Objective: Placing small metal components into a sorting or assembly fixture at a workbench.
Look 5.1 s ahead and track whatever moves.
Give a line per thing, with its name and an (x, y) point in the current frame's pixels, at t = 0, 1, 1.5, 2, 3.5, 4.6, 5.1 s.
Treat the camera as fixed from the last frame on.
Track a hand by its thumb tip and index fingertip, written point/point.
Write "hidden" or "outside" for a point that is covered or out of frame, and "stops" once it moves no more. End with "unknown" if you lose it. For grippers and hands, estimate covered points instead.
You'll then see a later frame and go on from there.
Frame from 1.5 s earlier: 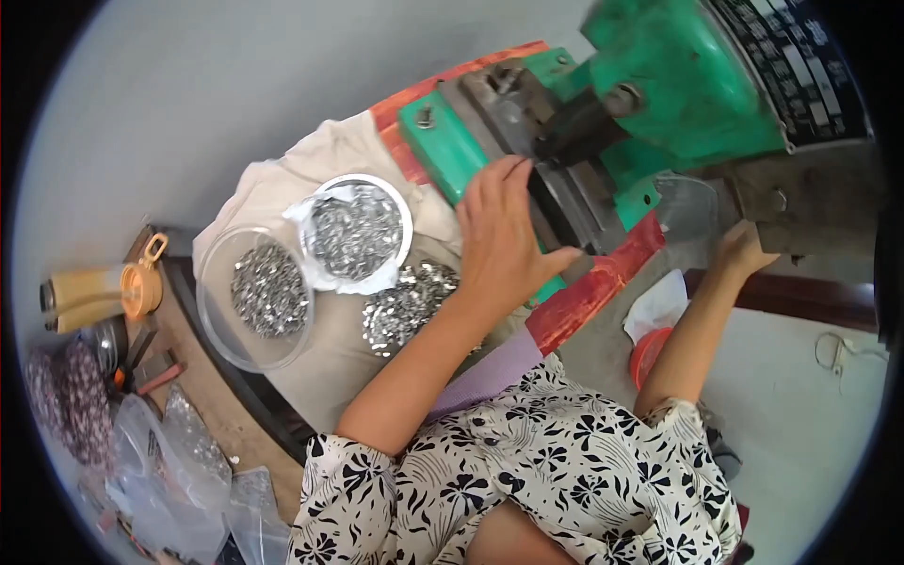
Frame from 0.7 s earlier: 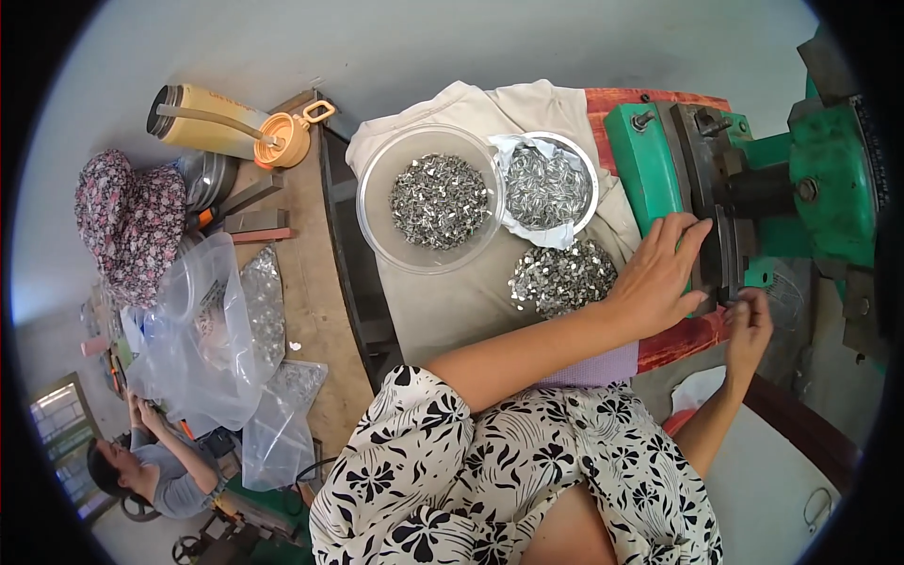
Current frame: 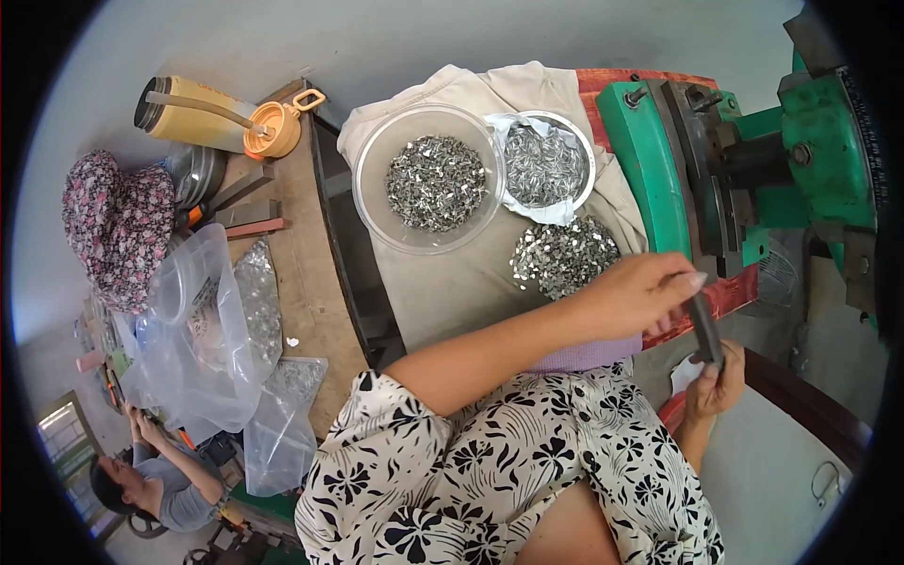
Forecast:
slotted dark metal fixture bar: (703, 331) (533, 244) (510, 262) (491, 293) (472, 306) (544, 347) (549, 344)
plain dark metal cover bar: (708, 335) (637, 328) (647, 309) stops
left hand: (696, 283)/(688, 292) (484, 266)/(502, 245) (445, 270)/(470, 261) (450, 289)/(467, 287) (447, 300)/(460, 304) (531, 344)/(521, 343) (511, 290)/(508, 280)
right hand: (704, 362)/(708, 347) (675, 317)/(666, 314) (646, 326)/(659, 317) (531, 361)/(530, 352) (535, 367)/(532, 359) (569, 361)/(560, 336) (560, 311)/(552, 298)

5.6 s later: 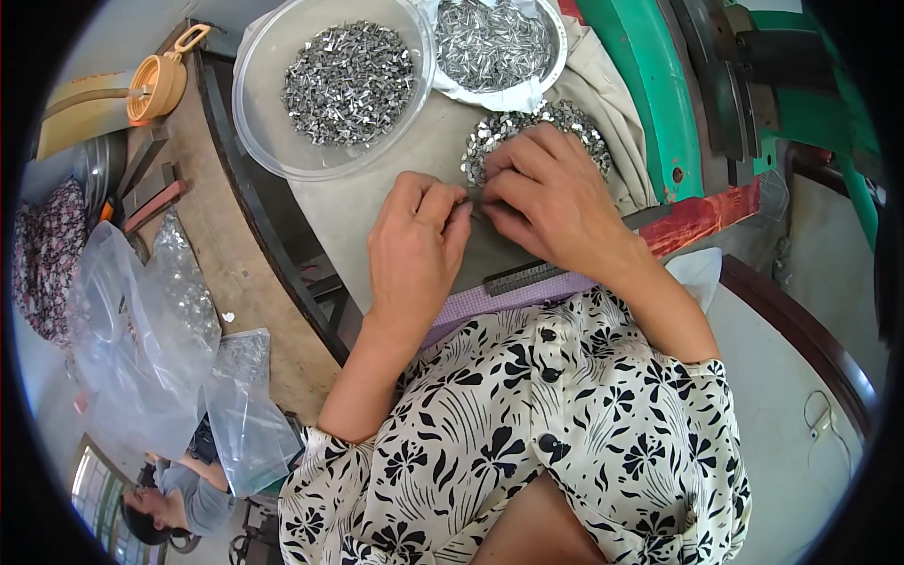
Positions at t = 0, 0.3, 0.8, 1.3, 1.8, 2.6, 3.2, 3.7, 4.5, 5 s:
slotted dark metal fixture bar: (531, 274) (531, 274) (520, 282) (506, 284) (526, 276) (521, 269) (520, 271) (519, 269) (518, 272) (521, 278)
left hand: (458, 207)/(455, 196) (465, 213)/(459, 204) (487, 302)/(489, 292) (488, 303)/(484, 285) (487, 301)/(486, 289) (481, 293)/(485, 280) (493, 293)/(485, 276) (492, 289)/(479, 275) (497, 293)/(487, 276) (491, 301)/(488, 277)
right hand: (497, 214)/(499, 199) (527, 292)/(523, 280) (537, 296)/(530, 271) (521, 299)/(514, 290) (537, 248)/(532, 231) (524, 212)/(526, 198) (540, 231)/(537, 217) (520, 215)/(517, 203) stops

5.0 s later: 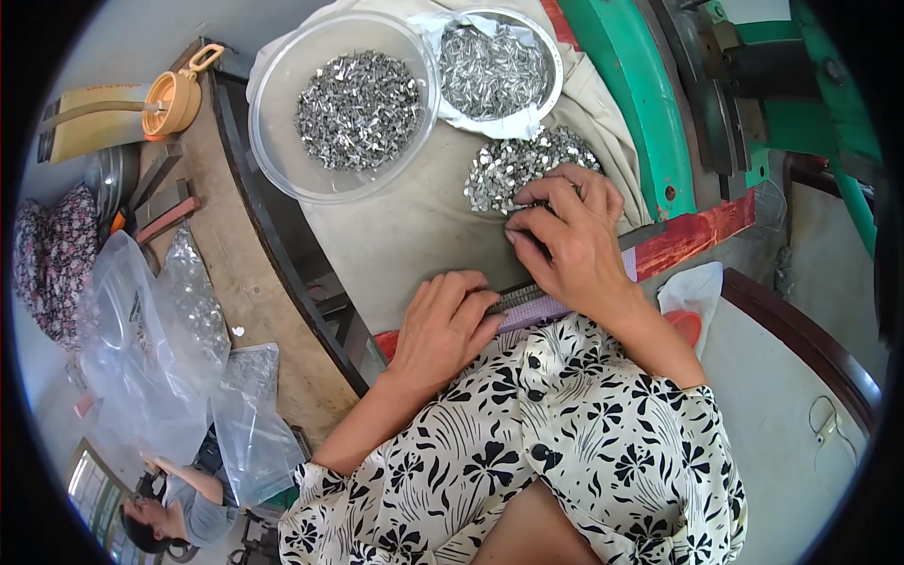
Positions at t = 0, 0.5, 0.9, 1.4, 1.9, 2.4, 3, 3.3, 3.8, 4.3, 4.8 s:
left hand: (491, 319)/(489, 296) (467, 221)/(462, 209) (475, 284)/(473, 276) (499, 316)/(497, 301) (496, 315)/(495, 302) (503, 311)/(504, 295) (505, 315)/(500, 288) (502, 310)/(501, 295) (502, 314)/(500, 299) (500, 312)/(502, 299) (468, 268)/(468, 254)
right hand: (520, 237)/(520, 229) (528, 290)/(525, 281) (519, 233)/(517, 223) (527, 241)/(523, 231) (525, 259)/(525, 251) (541, 300)/(536, 290) (545, 304)/(542, 297) (534, 253)/(538, 247) (528, 254)/(524, 249) (544, 295)/(543, 288) (522, 245)/(524, 238)

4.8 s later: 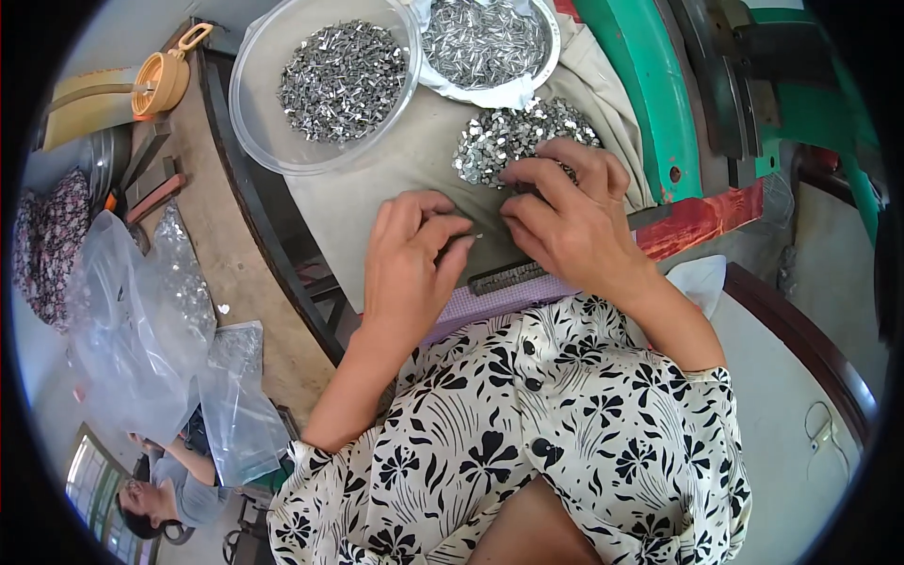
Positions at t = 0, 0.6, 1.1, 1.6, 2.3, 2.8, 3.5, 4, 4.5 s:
left hand: (458, 246)/(457, 231) (464, 253)/(470, 237) (488, 284)/(483, 272) (499, 292)/(492, 279) (510, 289)/(507, 275) (506, 293)/(502, 271) (507, 294)/(502, 278) (499, 295)/(499, 284) (489, 290)/(491, 280)
right hand: (515, 223)/(518, 215) (523, 237)/(521, 227) (547, 278)/(551, 270) (519, 212)/(518, 202) (513, 228)/(522, 219) (550, 274)/(549, 263) (529, 230)/(530, 221) (542, 265)/(542, 258) (516, 210)/(515, 200)

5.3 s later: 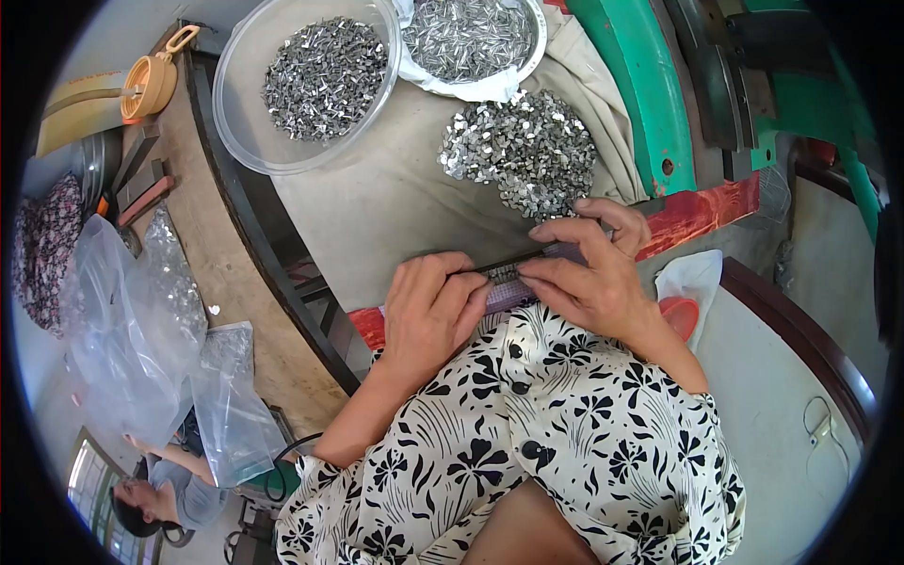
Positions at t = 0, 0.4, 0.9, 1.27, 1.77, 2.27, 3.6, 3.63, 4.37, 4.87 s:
slotted dark metal fixture bar: (504, 273) (478, 282) (484, 281) (497, 274) stops
left hand: (479, 293)/(475, 281) (449, 249)/(443, 240) (449, 252)/(446, 238) (454, 255)/(452, 240) (450, 252)/(444, 243) (452, 278)/(445, 269) (472, 235)/(469, 223) (473, 235)/(470, 222) (307, 218)/(285, 210) (49, 363)/(48, 367)
right hand: (536, 282)/(531, 271) (505, 287)/(512, 286) (512, 284)/(511, 276) (513, 238)/(511, 228) (519, 222)/(510, 210) (518, 221)/(520, 213) (542, 220)/(534, 208) (544, 220)/(537, 208) (526, 211)/(529, 204) (535, 217)/(532, 207)

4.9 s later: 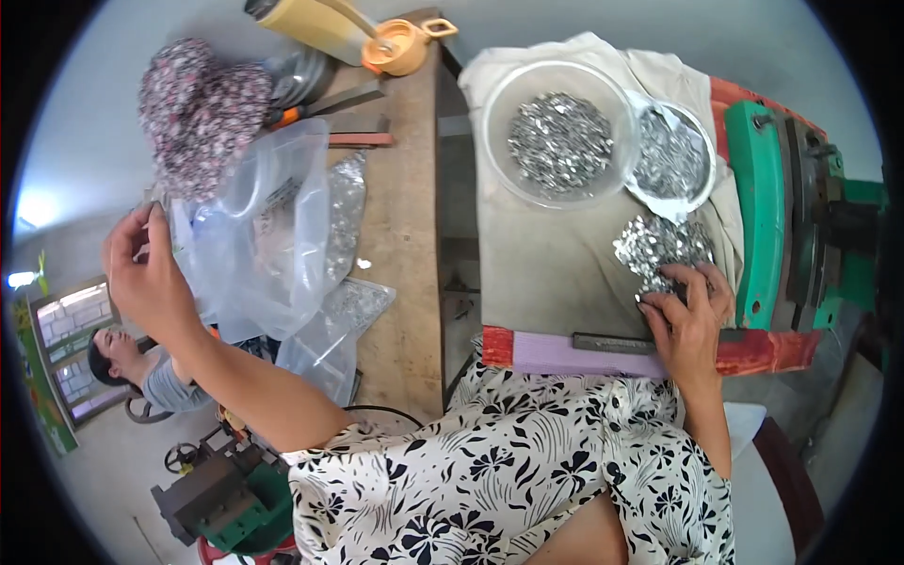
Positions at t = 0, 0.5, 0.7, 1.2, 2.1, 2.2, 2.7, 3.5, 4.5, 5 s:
left hand: (149, 212)/(143, 214) (125, 266)/(107, 255) (429, 316)/(424, 289) (581, 337)/(588, 327) (593, 356)/(599, 343) (597, 357)/(602, 343) (596, 355)/(605, 344) (612, 359)/(621, 342) (602, 358)/(608, 344) (608, 355)/(616, 342)
right hand: (649, 309)/(652, 300) (651, 308)/(649, 297) (649, 308)/(649, 297) (643, 320)/(647, 313) (634, 307)/(638, 299) (631, 308)/(636, 301) (630, 362)/(631, 353) (652, 318)/(655, 309) (649, 324)/(653, 317) (640, 360)/(640, 350)

